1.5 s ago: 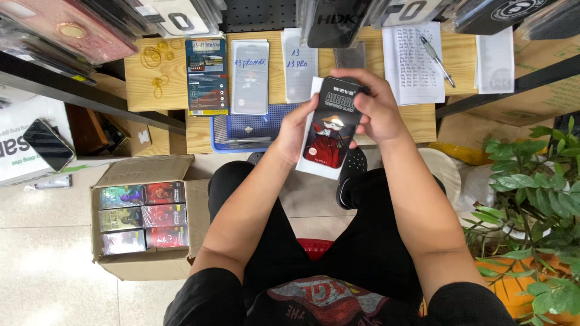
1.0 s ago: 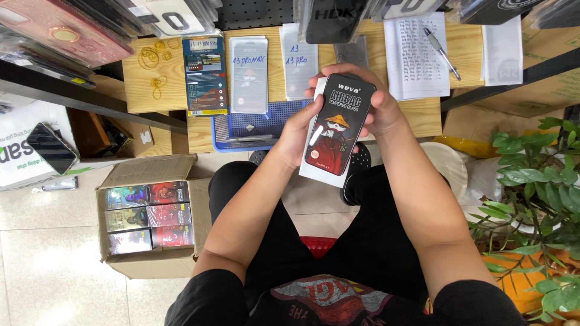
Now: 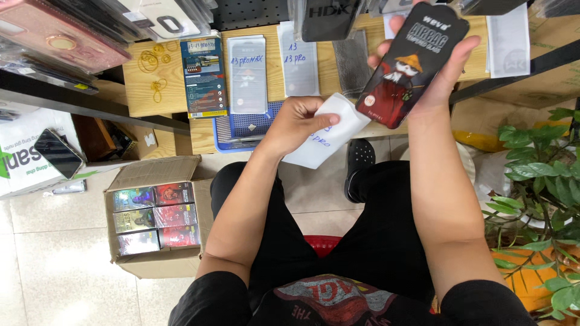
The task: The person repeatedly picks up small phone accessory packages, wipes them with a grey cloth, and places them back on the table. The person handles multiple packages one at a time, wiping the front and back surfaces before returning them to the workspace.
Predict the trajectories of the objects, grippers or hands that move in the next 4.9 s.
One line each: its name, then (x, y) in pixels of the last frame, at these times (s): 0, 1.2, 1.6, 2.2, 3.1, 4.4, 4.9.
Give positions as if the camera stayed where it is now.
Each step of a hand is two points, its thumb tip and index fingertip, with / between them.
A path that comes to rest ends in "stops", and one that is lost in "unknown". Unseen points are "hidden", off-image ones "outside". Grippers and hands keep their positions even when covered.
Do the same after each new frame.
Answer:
white sleeve marked 13 / 13 Pro: (326, 131) (325, 122) (322, 120) (308, 75) (316, 72) (324, 72) (323, 74)
left hand: (337, 119)/(329, 125) (326, 96)/(329, 101) (323, 92)/(327, 96) (279, 73)/(265, 68) (296, 75)/(281, 70) (317, 85)/(289, 73) (305, 81)/(291, 78)
right hand: (478, 44)/(416, 8) (343, 76)/(330, 75) (334, 88)/(326, 86) (334, 94)/(333, 81) (342, 71)/(349, 66) (332, 76)/(351, 70) (330, 73)/(349, 74)

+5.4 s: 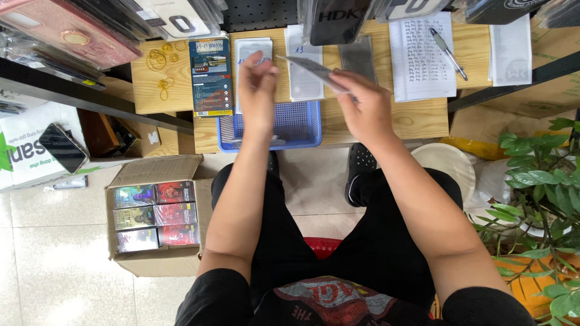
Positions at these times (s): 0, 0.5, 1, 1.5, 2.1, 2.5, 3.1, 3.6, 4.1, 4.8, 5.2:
white sleeve marked 13 / 13 Pro: (319, 72) (301, 67) (307, 62) stops
white sleeve marked 13 Pro Max: (251, 53) (251, 53) (251, 53) (251, 71) (269, 74) (279, 83) (310, 85) (342, 104) (350, 122) (345, 136) (337, 152)
dark printed glass screen protector (13 Pro Max): hidden hidden hidden hidden hidden hidden (298, 29) (314, 48) (346, 79) (400, 68) (346, 105)
left hand: (274, 71)/(263, 56) (261, 78)/(249, 66) (271, 99)/(247, 72) (275, 101)/(240, 81) (269, 84)/(260, 77) (280, 94)/(275, 80) (273, 67)/(320, 67) (285, 80)/(327, 84) (312, 103)/(342, 109) (331, 118)/(360, 125) (323, 99)/(363, 107)
right hand: (338, 89)/(331, 74) (307, 100)/(308, 78) (306, 104)/(305, 91) (299, 122)/(296, 110) (298, 119)/(297, 106) (295, 113)/(295, 105) (311, 105)/(310, 104) (347, 78)/(346, 69) (363, 73)/(358, 82) (447, 42)/(445, 47) (370, 63)/(370, 69)

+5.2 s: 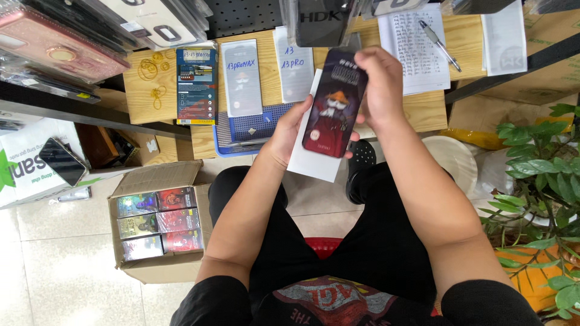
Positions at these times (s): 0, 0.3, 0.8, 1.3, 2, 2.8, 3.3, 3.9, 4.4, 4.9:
white sleeve marked 13 Pro Max: (314, 154) (306, 147) (289, 144) (267, 143) (285, 132) (292, 152) (299, 155) (301, 155) (295, 152) (279, 132)
dark printed glass screen protector (13 Pro Max): (335, 102) (323, 113) (307, 101) (269, 88) (310, 111) (307, 92) (322, 101) (322, 97) (314, 95) (266, 72)
left hand: (311, 98)/(352, 104) (301, 90)/(345, 94) (282, 83)/(312, 75) (235, 72)/(286, 64) (292, 92)/(323, 101) (278, 82)/(318, 79) (300, 95)/(330, 102) (292, 94)/(319, 92) (291, 85)/(312, 88) (245, 71)/(283, 59)
right hand: (357, 59)/(357, 65) (350, 63)/(339, 59) (322, 109)/(313, 64) (276, 167)/(259, 133) (334, 105)/(328, 55) (302, 142)/(282, 101) (328, 123)/(311, 72) (348, 88)/(353, 33) (337, 101)/(341, 46) (306, 151)/(287, 104)

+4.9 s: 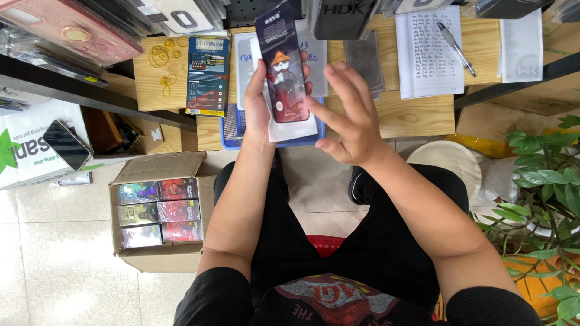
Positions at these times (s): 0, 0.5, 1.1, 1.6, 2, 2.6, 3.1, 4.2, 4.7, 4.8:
white sleeve marked 13 Pro Max: (292, 127) (283, 122) (292, 122) (291, 122) (287, 93) (323, 100) (331, 103) (316, 91) (311, 87) (316, 85)
dark printed glass screen protector (13 Pro Max): (283, 65) (272, 62) (281, 67) (277, 67) (298, 72) (340, 106) (352, 97) (366, 95) (358, 90) (350, 87)
left hand: (261, 63)/(301, 53) (243, 60)/(285, 34) (249, 61)/(299, 47) (246, 62)/(295, 48) (289, 74)/(300, 58) (345, 136)/(325, 50) (359, 145)/(337, 59) (331, 95)/(335, 74) (330, 97)/(313, 68) (332, 100)/(321, 66)
right hand: (321, 147)/(305, 99) (319, 149)/(301, 107) (312, 148)/(297, 107) (318, 147)/(302, 106) (320, 155)/(297, 115) (359, 116)/(335, 75) (371, 91)/(363, 39) (413, 56)/(347, 53) (384, 74)/(361, 38) (363, 81)/(364, 35)

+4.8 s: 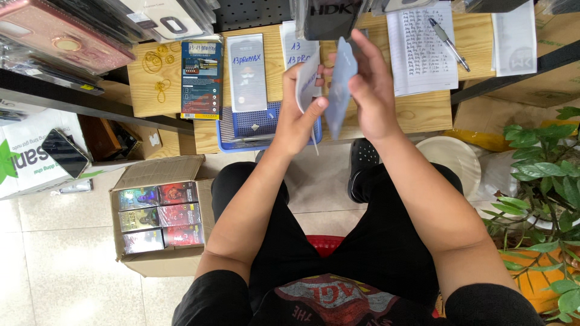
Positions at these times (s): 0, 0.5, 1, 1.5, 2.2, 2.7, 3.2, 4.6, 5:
white sleeve marked 13 Pro Max: (307, 86) (304, 153) (294, 152) (289, 145) (306, 151) (266, 100) (271, 104) (312, 105) (313, 105)
dark printed glass screen protector (13 Pro Max): (341, 87) (317, 99) (319, 113) (309, 95) (321, 122) (288, 84) (293, 90) (328, 109) (329, 118)
grey cleaning cloth: (349, 64) (349, 64) (354, 57) (347, 79) (308, 78) (289, 128) (323, 92) (346, 65) (337, 68)
left hand: (324, 101)/(312, 67) (288, 88)/(336, 78) (287, 93)/(343, 89) (280, 80)/(325, 70) (305, 95)/(324, 84) (256, 74)/(308, 68) (268, 81)/(290, 71) (315, 96)/(329, 79) (317, 99)/(331, 85)
right hand: (353, 81)/(354, 34) (377, 51)/(359, 43) (357, 64)/(365, 52) (360, 68)/(369, 76) (322, 92)/(315, 84) (286, 140)/(280, 136) (335, 92)/(347, 85) (357, 62)/(365, 59) (345, 69)/(353, 61)

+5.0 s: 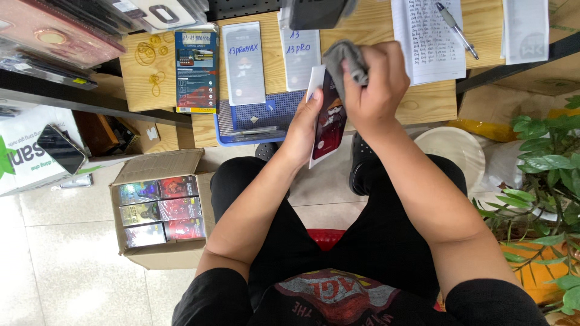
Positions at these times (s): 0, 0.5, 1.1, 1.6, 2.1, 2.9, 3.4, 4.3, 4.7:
white sleeve marked 13 Pro Max: (315, 98) (289, 103) (286, 142) (308, 156) (271, 86) (236, 94) (315, 96) (266, 71) (233, 66)
dark printed glass screen protector (13 Pro Max): (332, 110) (313, 92) (293, 85) (317, 127) (302, 77) (258, 74) (329, 118) (301, 84) (270, 73)
grey cleaning cloth: (344, 62) (301, 114) (351, 78) (329, 77) (306, 98) (307, 138) (347, 75) (328, 81) (312, 105)
left hand: (319, 91)/(334, 75) (288, 78)/(317, 78) (265, 69)/(305, 53) (308, 91)/(324, 71) (270, 74)/(322, 60) (220, 60)/(268, 31) (319, 87)/(335, 66) (270, 67)/(288, 62) (236, 57)/(284, 50)
right hand: (350, 60)/(358, 50) (308, 99)/(303, 102) (365, 77)/(359, 65) (319, 98)/(311, 75) (293, 126)/(281, 108) (327, 133)/(314, 121) (357, 76)/(349, 67) (329, 85)/(327, 70) (319, 109)/(310, 97)

